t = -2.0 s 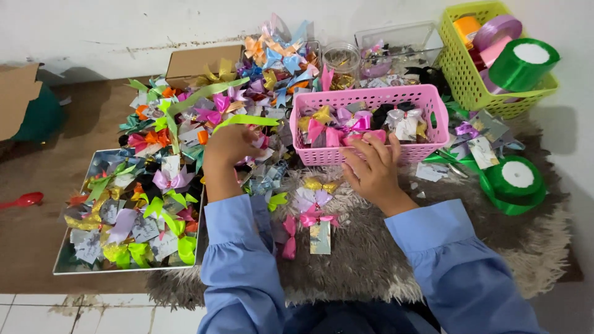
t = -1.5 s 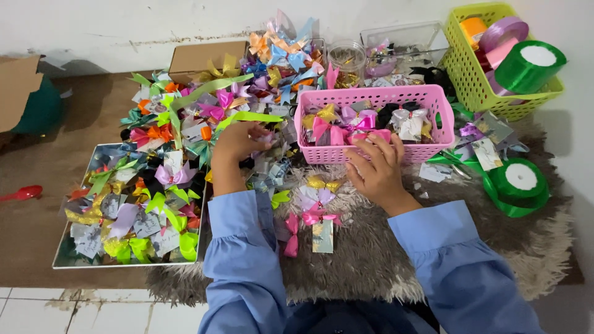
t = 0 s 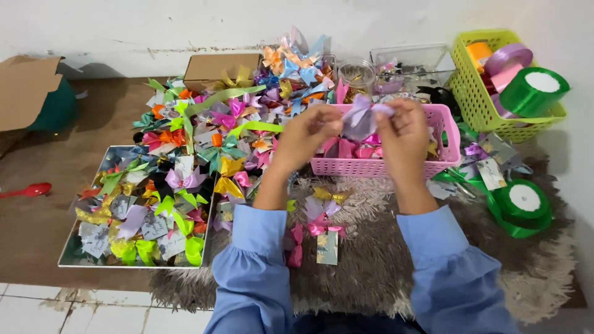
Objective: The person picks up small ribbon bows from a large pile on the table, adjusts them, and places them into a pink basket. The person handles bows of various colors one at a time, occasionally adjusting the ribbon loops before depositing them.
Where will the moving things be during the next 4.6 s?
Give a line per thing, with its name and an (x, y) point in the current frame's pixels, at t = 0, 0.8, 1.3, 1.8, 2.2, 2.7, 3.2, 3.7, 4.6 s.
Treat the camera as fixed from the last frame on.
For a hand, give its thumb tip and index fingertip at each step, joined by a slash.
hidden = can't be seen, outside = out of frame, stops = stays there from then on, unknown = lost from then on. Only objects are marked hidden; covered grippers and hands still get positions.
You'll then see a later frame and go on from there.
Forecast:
lavender ribbon bow: (364, 116) (358, 134) hidden hidden hidden hidden (363, 133) stops
white satin bow with tag: hidden hidden (308, 110) (343, 114) (365, 107) (376, 110) (382, 103) (384, 113) (388, 131)
peach ribbon bow with tag: hidden hidden (297, 137) (353, 147) (349, 111) (351, 111) (337, 112) (359, 119) (479, 145)
left hand: (345, 128)/(344, 113) (266, 145)/(266, 140) (292, 115)/(289, 107) (324, 123)/(321, 118) (341, 124)/(343, 127) (366, 141)/(358, 132) (332, 117)/(327, 107) (347, 121)/(343, 119) (250, 132)/(262, 125)
right hand: (380, 115)/(390, 104) (352, 136)/(353, 137) (349, 134)/(348, 121) (355, 135)/(361, 125) (363, 138)/(372, 118) (372, 123)/(375, 118) (390, 116)/(392, 110) (372, 129)/(379, 114) (513, 77)/(504, 80)

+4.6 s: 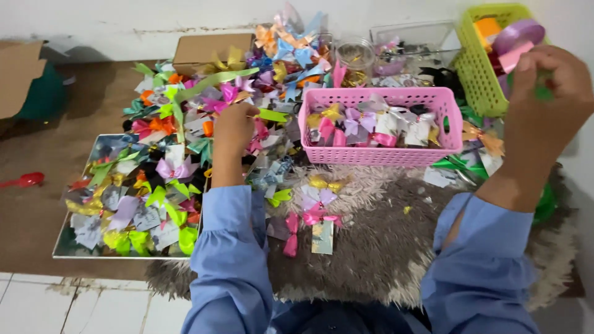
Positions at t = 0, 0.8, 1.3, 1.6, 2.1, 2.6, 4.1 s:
white satin bow with tag: hidden (284, 73) (362, 84) (397, 65) (422, 123) (420, 123) hidden
small grey-green printed card tag: hidden (267, 74) (343, 111) (344, 114) (330, 98) (334, 96) (353, 100)
left hand: (245, 119)/(258, 112) (278, 86)/(274, 73) (352, 108)/(344, 90) (345, 116)/(341, 85) (333, 94)/(331, 80) (336, 94)/(329, 76) (349, 95)/(344, 96)
right hand: (532, 58)/(521, 61) (401, 87)/(401, 89) (371, 103)/(377, 93) (402, 82)/(405, 78) (430, 114)/(425, 115) (421, 119)/(417, 119) (390, 103)/(390, 87)

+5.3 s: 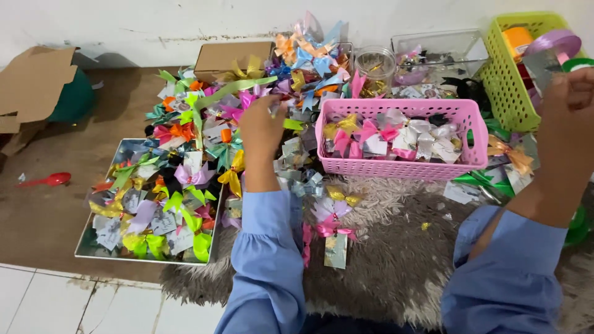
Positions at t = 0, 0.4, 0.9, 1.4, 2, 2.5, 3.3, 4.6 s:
small grey-green printed card tag: (543, 71) (539, 75) (459, 105) hidden hidden hidden hidden hidden
teal satin bow with tag: (226, 148) (226, 148) (246, 149) (346, 138) (375, 123) (387, 124) (443, 115) (433, 133)
left hand: (285, 103)/(280, 98) (293, 118)/(287, 113) (234, 145)/(243, 139) (341, 139)/(340, 110) (362, 126)/(361, 114) (369, 136)/(365, 118) (382, 134)/(368, 102) (268, 98)/(262, 95)
right hand: (560, 78)/(563, 87) (561, 78)/(562, 90) (476, 106)/(489, 102) (352, 175)/(362, 125) (367, 140)/(374, 135) (377, 129)/(383, 125) (434, 128)/(434, 110) (426, 123)/(425, 120)

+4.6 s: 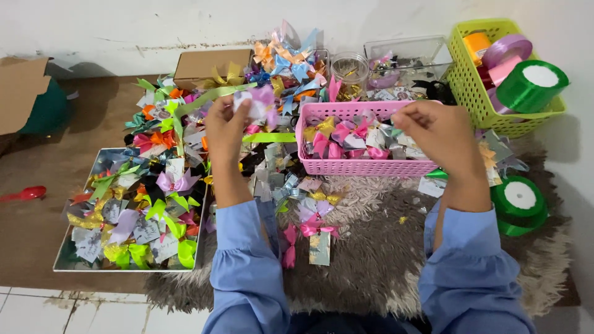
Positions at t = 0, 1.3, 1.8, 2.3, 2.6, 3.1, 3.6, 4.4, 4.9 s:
lavender ribbon bow with white tag: (259, 104) (351, 122) (351, 128) (358, 119) (354, 121) stops
peach ribbon bow with tag: hidden hidden hidden hidden hidden (227, 114) (312, 85) (371, 118) (367, 122)
left hand: (249, 102)/(242, 99) (355, 127)/(353, 107) (358, 130)/(355, 117) (328, 119)/(320, 94) (244, 129)/(243, 126) (257, 123)/(238, 112) (301, 107)/(298, 87) (351, 126)/(346, 108) (359, 137)/(356, 113)
right hand: (396, 120)/(396, 117) (362, 136)/(366, 116) (363, 128)/(361, 121) (372, 123)/(372, 110) (384, 111)/(386, 102) (415, 95)/(412, 92) (371, 127)/(367, 115) (374, 128)/(379, 104) (376, 126)/(377, 112)

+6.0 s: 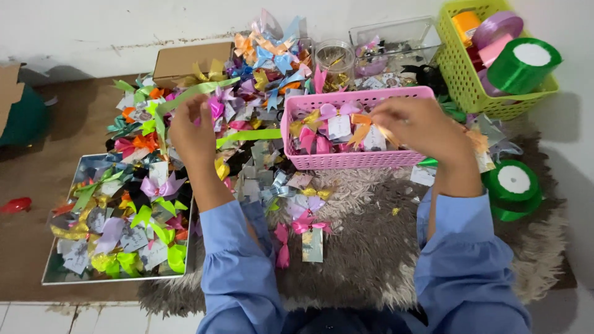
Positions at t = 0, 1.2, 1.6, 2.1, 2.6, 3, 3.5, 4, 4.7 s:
peach ribbon bow with tag: (373, 124) (365, 134) stops
large pale lavender bow with tag: hidden (292, 80) (337, 120) (341, 102) (324, 103) (326, 103) (347, 91) (371, 78) (395, 112)
lilac satin bow with tag: hidden hidden hidden hidden hidden hidden (312, 97) (312, 84) (326, 124)
left hand: (206, 106)/(204, 99) (273, 102)/(257, 87) (331, 122)/(331, 110) (343, 128)/(329, 96) (348, 162)/(337, 142) (314, 140)/(311, 132) (292, 97)/(296, 93) (309, 109)/(308, 110) (307, 139)/(318, 134)
right hand: (376, 120)/(369, 112) (347, 132)/(346, 122) (365, 108)/(357, 98) (345, 117)/(344, 107) (330, 126)/(328, 111) (330, 126)/(328, 109) (354, 115)/(356, 93) (373, 99)/(381, 74) (399, 118)/(394, 109)

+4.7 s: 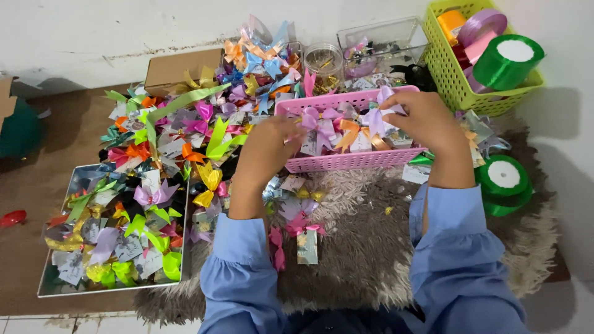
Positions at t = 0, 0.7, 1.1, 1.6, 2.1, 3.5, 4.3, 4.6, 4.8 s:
large pale lavender bow with tag: (382, 111) hidden hidden (368, 122) stops
magenta satin bow with tag: (199, 118) (199, 118) (199, 118) (201, 112) (223, 99) (317, 101) (288, 81) (278, 76) (274, 76)
silver-grey bow with tag: hidden hidden hidden hidden hidden (333, 114) (339, 156) (339, 156) (338, 212)
left hand: (297, 142)/(307, 136) (318, 145)/(307, 152) (316, 142)/(307, 146) (230, 129)/(188, 104) (225, 119)/(220, 104) (307, 128)/(310, 112) (270, 101)/(277, 95) (255, 96)/(263, 91) (251, 96)/(261, 92)
right hand: (387, 117)/(382, 109) (362, 144)/(367, 148) (362, 141)/(365, 143) (381, 93)/(385, 97) (368, 101)/(372, 104) (341, 122)/(346, 101) (364, 99)/(372, 108) (353, 144)/(345, 135) (327, 206)/(333, 193)

